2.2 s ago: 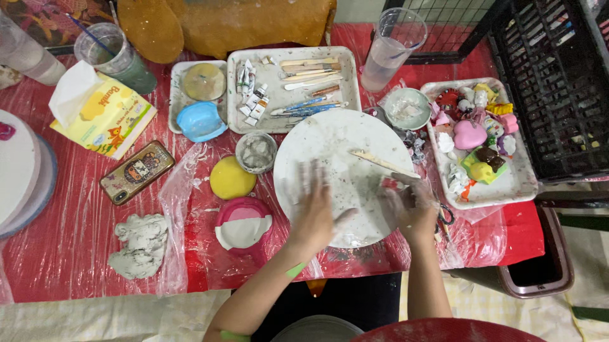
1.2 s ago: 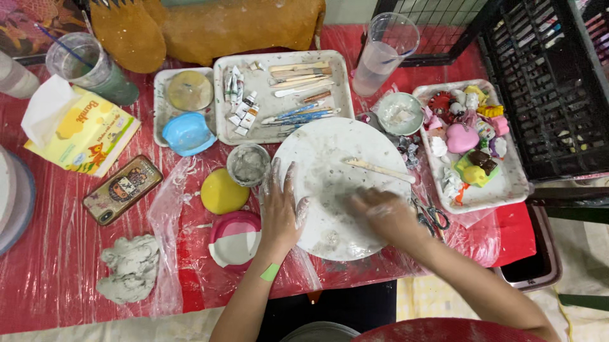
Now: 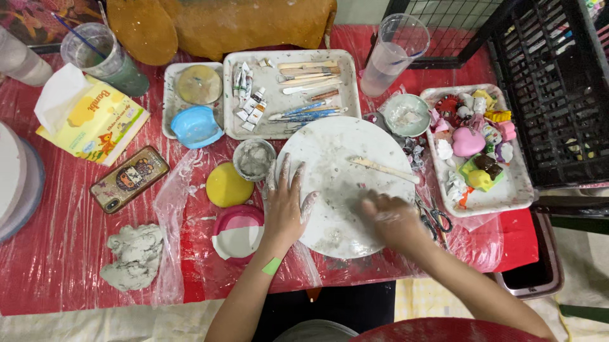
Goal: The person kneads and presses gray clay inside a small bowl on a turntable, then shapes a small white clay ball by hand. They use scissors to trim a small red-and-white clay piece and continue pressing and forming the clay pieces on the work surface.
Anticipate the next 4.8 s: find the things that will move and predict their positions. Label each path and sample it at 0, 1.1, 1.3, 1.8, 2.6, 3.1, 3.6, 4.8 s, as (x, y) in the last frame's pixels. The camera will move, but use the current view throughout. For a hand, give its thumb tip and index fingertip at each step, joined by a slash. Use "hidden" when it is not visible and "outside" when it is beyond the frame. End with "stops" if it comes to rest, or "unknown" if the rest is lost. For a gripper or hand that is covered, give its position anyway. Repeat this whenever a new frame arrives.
wooden modeling tool: (383, 169) (383, 169) (384, 171) (400, 171) (365, 147) (307, 158) (257, 187) (255, 198)
small red-and-white clay piece: hidden (407, 221) (398, 225) (388, 214) (383, 196) (426, 165) (392, 168) hidden
left hand: (316, 195)/(302, 164) (348, 191)/(351, 184) (344, 185)/(351, 174) (381, 146)/(400, 139) (335, 165)/(339, 146) (293, 174)/(287, 157) (258, 196)/(252, 190) (313, 196)/(303, 174)
right hand: (362, 202)/(364, 194) (423, 221)/(416, 216) (406, 219)/(401, 217) (382, 214)/(385, 206) (369, 191)/(374, 189) (411, 163)/(415, 158) (378, 170)/(386, 160) (347, 182)/(351, 165)

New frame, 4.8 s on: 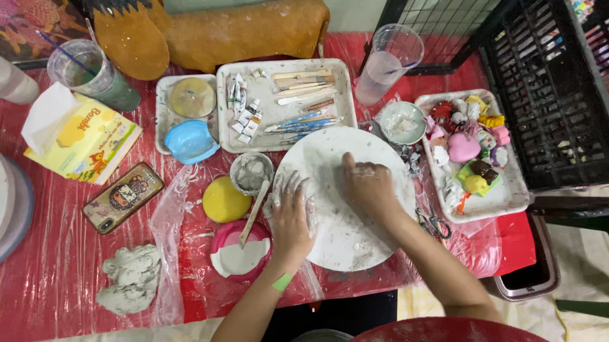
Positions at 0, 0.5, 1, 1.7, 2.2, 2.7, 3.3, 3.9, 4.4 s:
small red-and-white clay piece: hidden hidden hidden (356, 201) (384, 221) (436, 189) (375, 172) hidden hidden
left hand: (312, 206)/(301, 184) (308, 198)/(303, 179) (307, 196)/(302, 177) (306, 198)/(303, 179) (333, 183)/(331, 156) (318, 213)/(324, 196) (345, 238)/(320, 195) (305, 203)/(294, 175) (295, 201)/(283, 174)
right hand: (345, 191)/(348, 173) (342, 194)/(345, 188) (340, 192)/(336, 174) (357, 188)/(355, 194) (394, 200)/(387, 209) (426, 187)/(429, 177) (372, 178)/(374, 166) (339, 211)/(330, 200) (333, 198)/(322, 178)

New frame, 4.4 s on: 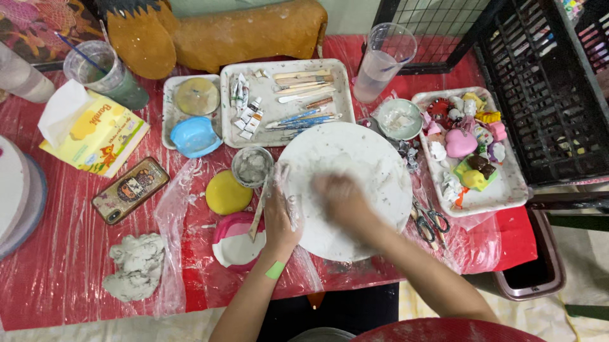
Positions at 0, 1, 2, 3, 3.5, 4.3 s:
small red-and-white clay piece: hidden hidden (374, 181) (357, 203) (359, 201) (365, 201)
left hand: (295, 195)/(283, 168) (300, 198)/(287, 174) (299, 195)/(289, 170) (347, 203)/(345, 194) (331, 195)/(333, 184) (331, 202)/(331, 197)
right hand: (333, 192)/(322, 174) (350, 188)/(346, 178) (377, 182)/(376, 173) (355, 216)/(356, 180) (359, 214)/(360, 182) (366, 211)/(362, 183)

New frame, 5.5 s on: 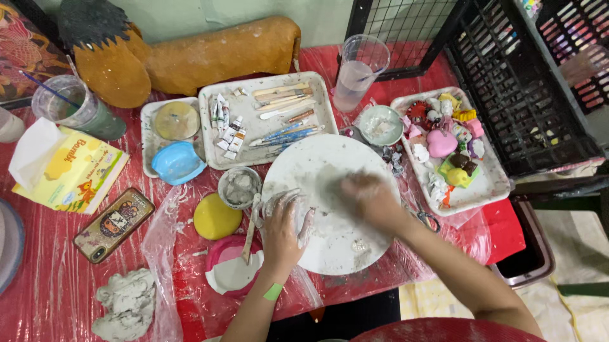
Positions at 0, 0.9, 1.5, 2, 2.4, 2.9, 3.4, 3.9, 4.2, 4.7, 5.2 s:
small red-and-white clay piece: hidden hidden hidden (361, 204) (352, 216) (353, 217) (358, 212) (358, 215) (356, 212) (352, 214) (345, 217)
left hand: (311, 213)/(304, 198) (312, 212)/(301, 194) (308, 210)/(298, 194) (311, 213)/(307, 204) (354, 238)/(348, 213) (329, 213)/(333, 201) (328, 219)/(329, 204) (341, 234)/(344, 227) (343, 225)/(340, 217) (331, 217)/(328, 209) (339, 233)/(341, 209)
right hand: (339, 205)/(334, 192) (333, 206)/(330, 199) (328, 209)/(331, 197) (372, 198)/(361, 205) (360, 210)/(347, 205) (362, 211)/(352, 213) (369, 210)/(354, 204) (364, 219)/(356, 209) (360, 217)/(354, 207) (364, 213)/(353, 208) (350, 209)/(341, 206)

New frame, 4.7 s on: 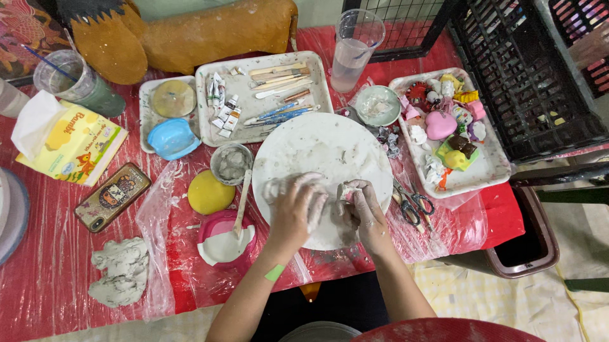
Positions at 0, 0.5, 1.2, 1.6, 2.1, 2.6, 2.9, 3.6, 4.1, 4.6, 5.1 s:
black-handled scissors: (412, 202) (412, 202) (410, 204) (420, 219) (331, 199) (332, 200) (329, 203) (411, 188) (341, 203) (340, 206) (335, 208)
small red-and-white clay piece: (346, 194) (338, 196) (298, 187) (304, 186) (308, 181) (310, 184) (305, 188) (303, 182) (310, 187) (308, 191) (301, 196)
left hand: (325, 197)/(322, 189) (331, 210)/(333, 186) (302, 202)/(294, 173) (305, 200)/(302, 176) (310, 199)/(306, 170) (309, 199)/(308, 175) (306, 200)/(305, 179) (305, 190)/(305, 166) (311, 203)/(305, 173) (314, 199)/(311, 178) (314, 193)/(310, 181)
right hand: (358, 193)/(347, 188) (344, 190)/(336, 186) (409, 218)/(421, 194) (403, 223)/(421, 202) (338, 231)/(338, 189) (340, 231)/(340, 192) (336, 233)/(338, 198) (403, 201)/(418, 185) (346, 235)/(351, 197) (344, 233)/(346, 198) (335, 235)/(343, 202)

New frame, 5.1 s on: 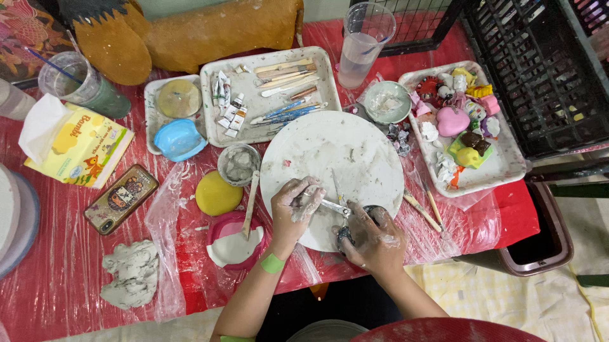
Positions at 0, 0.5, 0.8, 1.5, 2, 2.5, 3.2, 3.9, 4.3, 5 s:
black-handled scissors: (345, 213) (342, 211) (396, 194) (427, 212) stops
small red-and-white clay piece: (308, 196) (302, 197) (298, 192) (304, 198) hidden hidden (324, 165) hidden hidden hidden
left hand: (322, 192)/(318, 181) (321, 191)/(314, 182) (327, 198)/(312, 179) (312, 202)/(315, 195) (286, 167)/(287, 157) (403, 134)/(396, 125) (331, 175)/(324, 154) (301, 189)/(312, 170) (293, 184)/(291, 165) (329, 209)/(296, 149)
right hand: (344, 236)/(352, 202) (338, 232)/(346, 204) (391, 206)/(403, 184) (377, 186)/(374, 171) (321, 182)/(311, 177) (410, 141)/(417, 137) (414, 202)/(421, 194) (360, 160)/(367, 151) (339, 166)/(346, 147) (333, 172)/(332, 164)

